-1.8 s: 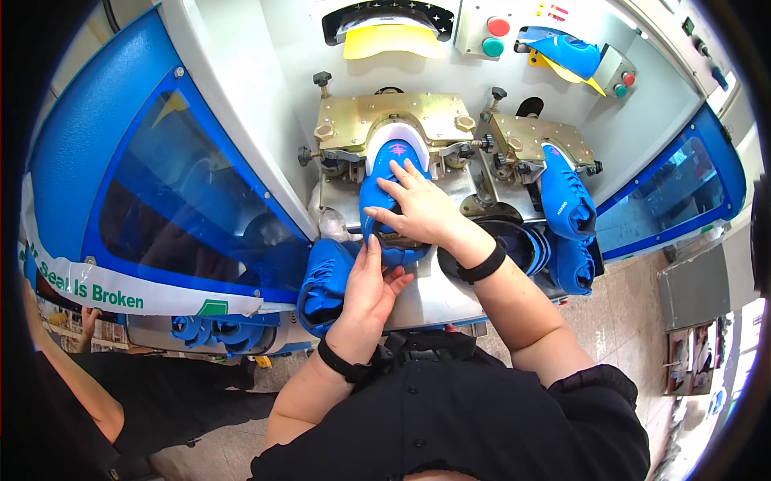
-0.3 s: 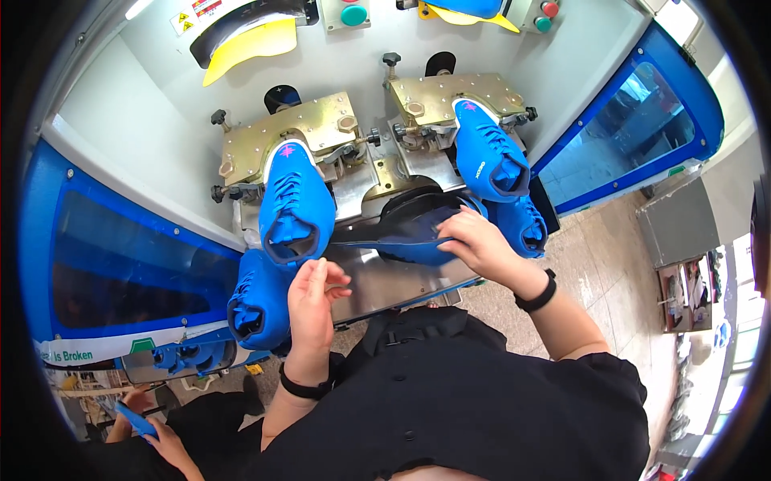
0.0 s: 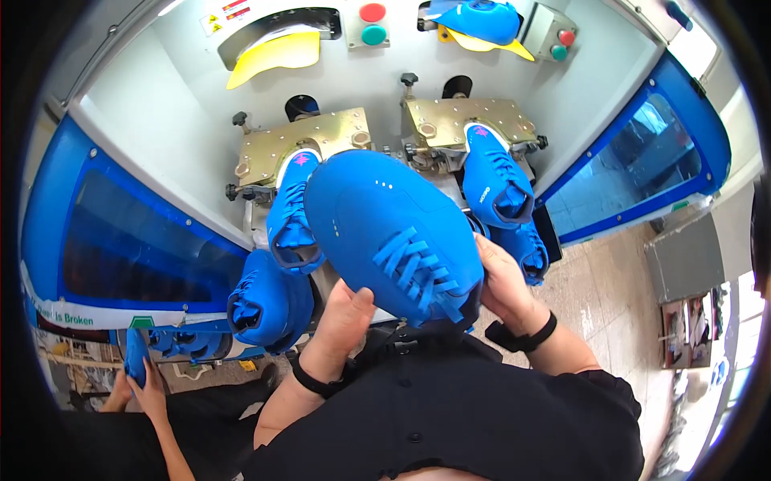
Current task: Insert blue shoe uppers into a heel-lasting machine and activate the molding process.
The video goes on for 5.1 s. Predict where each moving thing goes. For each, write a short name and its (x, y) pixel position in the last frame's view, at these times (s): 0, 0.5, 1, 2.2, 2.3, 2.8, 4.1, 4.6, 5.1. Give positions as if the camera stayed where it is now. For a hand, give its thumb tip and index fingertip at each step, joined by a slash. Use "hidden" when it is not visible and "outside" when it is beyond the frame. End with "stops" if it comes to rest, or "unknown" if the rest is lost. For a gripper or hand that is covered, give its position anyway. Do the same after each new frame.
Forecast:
blue laced shoe upper: (393, 237) (304, 179) (266, 42) (278, 41) stops
blue laced shoe upper: (496, 178) (496, 178) (496, 178) (496, 178) (501, 180) (492, 175) (493, 177) (461, 271) (345, 304)
left hand: (369, 284)/(378, 253) (275, 258)/(295, 225) (264, 299)/(284, 280) (408, 252)/(416, 259) (440, 241)/(449, 244) (492, 213)/(460, 201) (470, 190)/(482, 198) (414, 316)/(389, 271) (353, 381)/(286, 344)
right hand: (472, 236)/(450, 236) (375, 277)/(372, 247) (272, 50)/(286, 32) (530, 247)/(531, 241) (508, 235)/(516, 222) (498, 245)/(505, 221) (511, 184)/(496, 201) (527, 289)/(503, 228) (378, 246)/(367, 217)

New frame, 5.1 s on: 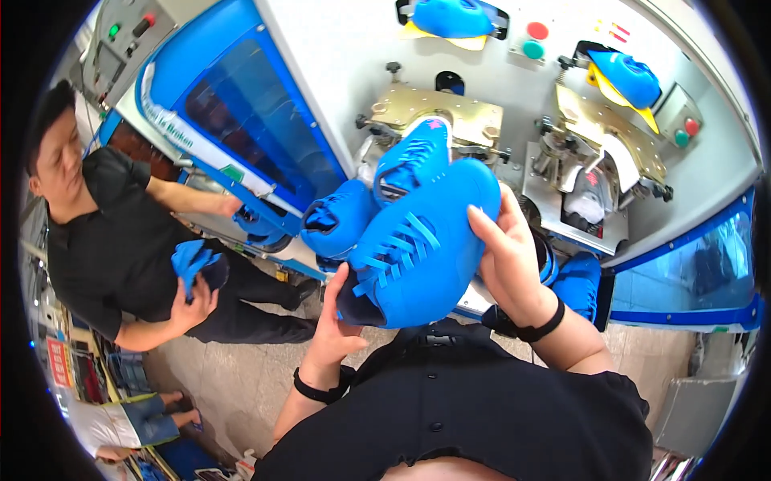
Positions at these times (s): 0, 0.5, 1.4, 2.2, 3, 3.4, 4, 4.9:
blue laced shoe upper: (417, 247) (334, 217) (341, 214) stops
blue laced shoe upper: (626, 78) (626, 78) (626, 117) (586, 216) (584, 216) (584, 215) (583, 220) (586, 224)
left hand: (379, 319)/(344, 258) (335, 236)/(301, 223) (427, 257)/(425, 261) (571, 236)/(564, 241) (570, 238)/(565, 240) (570, 239)/(564, 240) (565, 240)/(558, 250) (463, 245)/(467, 250)
right hand: (473, 207)/(474, 184) (379, 206)/(376, 185) (622, 146)/(639, 156) (596, 230)/(608, 213) (580, 229)/(583, 211) (580, 229)/(585, 212) (578, 214)/(586, 193) (514, 287)/(513, 274)

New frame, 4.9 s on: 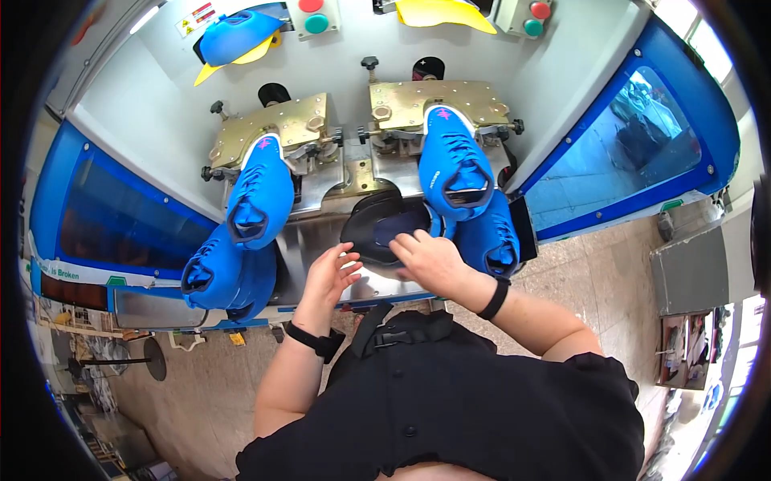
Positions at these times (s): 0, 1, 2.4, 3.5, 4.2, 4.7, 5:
blue laced shoe upper: (260, 192) (260, 192) (260, 192) (260, 192) (278, 211) (331, 227) (393, 225)
blue laced shoe upper: (388, 228) (406, 100) (444, 0) stops
blue laced shoe upper: hidden (396, 232) (394, 226) (357, 249) (325, 250) stops
left hand: (342, 243)/(352, 245) (328, 186)/(367, 155) (313, 246)/(323, 248) (259, 252)/(280, 241) (252, 247)/(278, 234) (290, 245)/(310, 231) (328, 222)/(376, 223)
right hand: (405, 261)/(397, 249) (439, 211)/(460, 191) (415, 258)/(412, 251) (374, 262)/(370, 244) (287, 284)/(287, 265) (352, 318)/(352, 300) (388, 325)/(395, 311)

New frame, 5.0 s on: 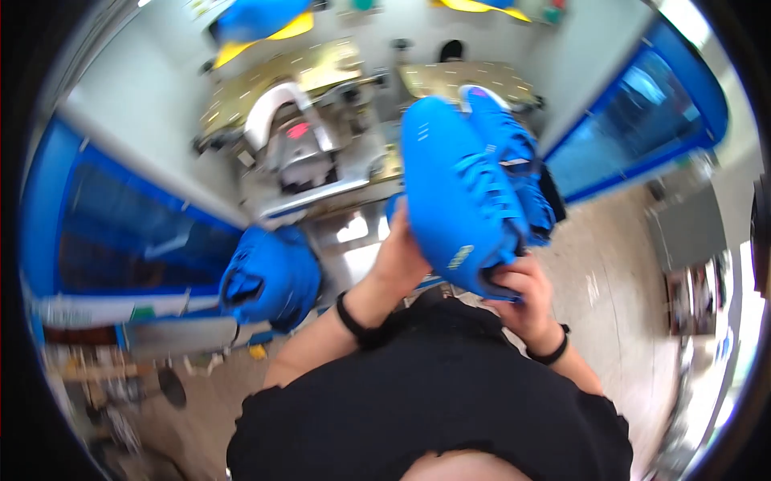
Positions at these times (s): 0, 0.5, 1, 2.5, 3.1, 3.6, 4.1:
blue laced shoe upper: (464, 198) (239, 278) (241, 286) (247, 277) stops
blue laced shoe upper: (260, 17) (260, 17) (260, 17) (302, 171) (304, 176) (307, 179) (304, 183)
left hand: (397, 202)/(441, 199) (316, 278)/(337, 271) (354, 274)/(357, 271) (295, 226)/(313, 212) (289, 228)/(310, 214) (290, 231)/(312, 220) (291, 236)/(312, 226)
right hand: (480, 296)/(494, 278) (266, 333)/(236, 303) (235, 296)/(212, 257) (286, 222)/(281, 181) (282, 220)/(288, 177) (284, 203)/(302, 156) (310, 211)/(313, 164)

